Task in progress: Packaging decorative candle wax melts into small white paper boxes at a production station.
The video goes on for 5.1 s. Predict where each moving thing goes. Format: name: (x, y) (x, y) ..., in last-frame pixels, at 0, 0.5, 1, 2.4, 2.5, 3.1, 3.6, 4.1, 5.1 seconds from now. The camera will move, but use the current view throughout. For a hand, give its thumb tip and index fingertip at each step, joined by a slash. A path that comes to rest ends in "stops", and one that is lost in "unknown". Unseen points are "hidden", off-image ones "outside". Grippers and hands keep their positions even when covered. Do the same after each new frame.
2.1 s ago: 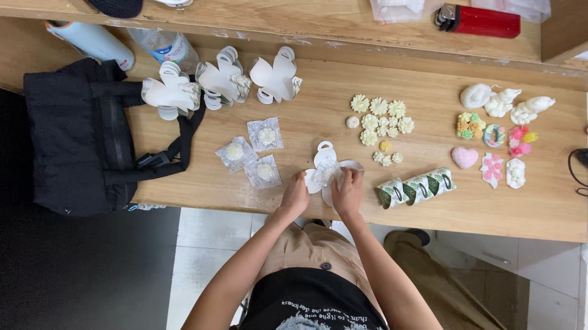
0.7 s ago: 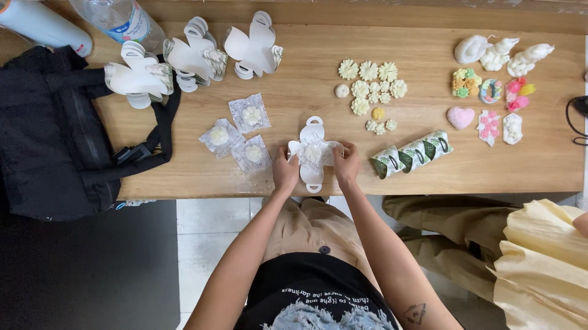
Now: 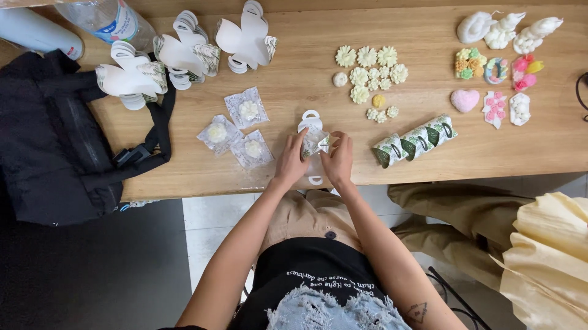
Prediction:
white petal-fold paper box with green leaf print: (314, 145) (318, 149) (318, 149) (321, 142) (322, 142) (317, 141) (315, 147) (320, 150) (331, 141)
left hand: (305, 156)/(302, 125) (303, 149)/(285, 128) (304, 139)/(301, 133) (324, 159)/(326, 131) (323, 159)/(326, 131) (323, 161)/(319, 136) (307, 149)/(296, 123) (309, 156)/(318, 138) (328, 148)/(327, 137)
right hand: (323, 151)/(334, 133) (337, 159)/(354, 147) (337, 168)/(339, 167) (328, 159)/(327, 144) (324, 158)/(327, 145) (326, 153)/(326, 149) (324, 155)/(323, 151) (327, 153)/(327, 148) (337, 148)/(345, 140)

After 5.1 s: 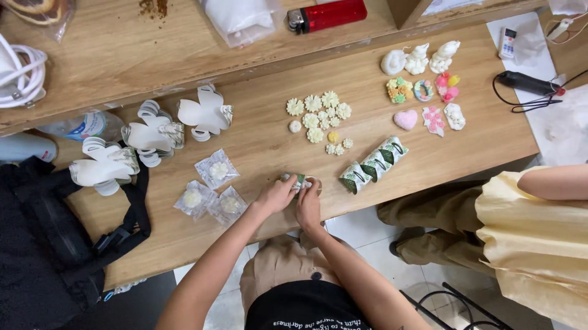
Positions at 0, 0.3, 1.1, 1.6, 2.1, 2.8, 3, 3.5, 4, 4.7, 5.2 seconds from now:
white petal-fold paper box with green leaf print: (298, 182) (298, 185) (290, 183) (290, 191) (289, 192) (385, 146) (310, 183) (264, 188) (266, 186) stops
left hand: (296, 189)/(293, 180) (301, 193)/(296, 182) (308, 208)/(294, 203) (300, 206)/(278, 192) (297, 209)/(276, 192) (257, 207)/(252, 202) (256, 208)/(256, 201) (236, 193)/(243, 190) (256, 189)/(252, 183) (262, 196)/(252, 181) (266, 195)/(257, 178)
right hand: (304, 187)/(309, 179) (303, 195)/(311, 183) (319, 202)/(321, 174) (300, 201)/(294, 175) (296, 200)/(299, 179) (381, 160)/(401, 146) (318, 193)/(327, 170) (274, 194)/(278, 165) (273, 183)/(276, 171) (274, 179)/(280, 171) (276, 176)/(273, 170)

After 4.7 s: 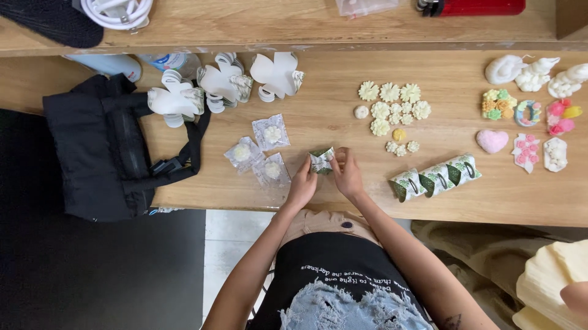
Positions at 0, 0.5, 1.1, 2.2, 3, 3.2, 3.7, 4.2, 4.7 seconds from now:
white petal-fold paper box with green leaf print: (322, 161) (323, 159) (325, 159) (329, 158) (352, 175) (365, 194) (486, 213) (469, 186) (469, 186)
left hand: (312, 170)/(306, 153) (317, 171)/(312, 151) (319, 171)/(315, 151) (323, 167)/(329, 159) (331, 180)/(342, 175) (342, 192)/(355, 188) (336, 208)/(337, 195) (314, 207)/(308, 196) (269, 177)/(268, 181)
right hand: (329, 157)/(337, 150) (333, 155)/(332, 148) (332, 160)/(326, 153) (337, 159)/(338, 154) (340, 197)/(350, 161) (351, 208)/(363, 177) (452, 220)/(480, 204) (450, 193)/(500, 186) (489, 175)/(522, 165)

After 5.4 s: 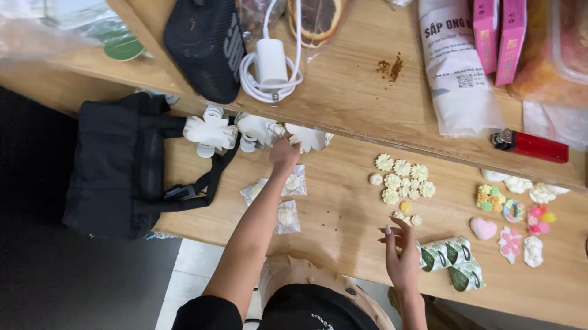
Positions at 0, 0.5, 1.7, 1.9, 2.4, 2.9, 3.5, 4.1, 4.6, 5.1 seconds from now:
white petal-fold paper box with green leaf print: (307, 138) (308, 146) (330, 218) (330, 218) (330, 218) (330, 218) (330, 218) (334, 219) (330, 224) (329, 222)
white flower wax melt in clear patterned packet: (286, 217) (286, 217) (286, 217) (284, 212) (290, 225) (329, 229) (333, 230) (331, 222) stops
left hand: (304, 140)/(289, 142) (292, 128)/(289, 125) (284, 214)/(264, 214) (288, 214)/(257, 209) (287, 237)/(277, 224) (315, 234)/(318, 229) (323, 240)/(321, 232) (313, 230)/(309, 215) (311, 239)/(302, 224) (309, 237)/(301, 221)
right hand: (387, 230)/(393, 219) (398, 247)/(401, 237) (355, 240)/(371, 230) (350, 242)/(364, 229) (313, 241)/(317, 233) (340, 233)/(338, 234) (342, 235)/(338, 234) (341, 231)/(342, 230) (343, 233)/(344, 232) (345, 233)/(346, 230)

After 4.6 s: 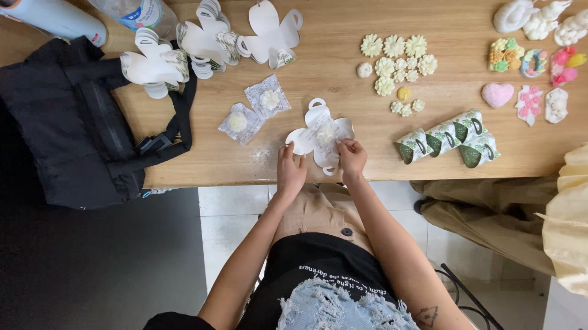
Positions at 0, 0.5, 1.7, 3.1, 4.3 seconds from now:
white petal-fold paper box with green leaf print: (321, 137) (319, 135) (327, 122) (333, 118) (330, 131)
left hand: (304, 155)/(292, 141) (302, 153)/(291, 138) (319, 105)/(300, 94) (332, 141)/(334, 119) (325, 137)/(329, 108)
right hand: (340, 143)/(341, 142) (341, 143)/(341, 140) (331, 152)/(328, 157) (335, 136)/(341, 126) (335, 138)/(334, 131)

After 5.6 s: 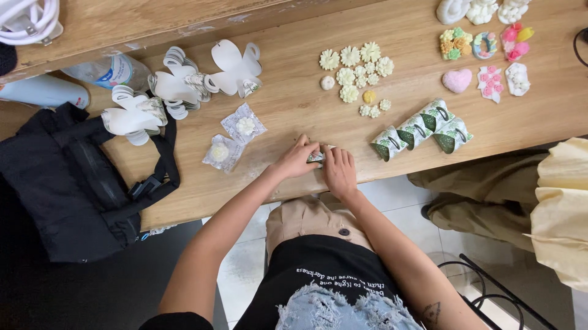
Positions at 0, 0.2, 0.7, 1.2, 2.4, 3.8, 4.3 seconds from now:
right hand: (327, 162)/(326, 144) (326, 160)/(328, 150) (324, 157)/(327, 152) (334, 164)/(326, 126) (324, 178)/(337, 149) (329, 163)/(329, 159) (330, 167)/(336, 159)

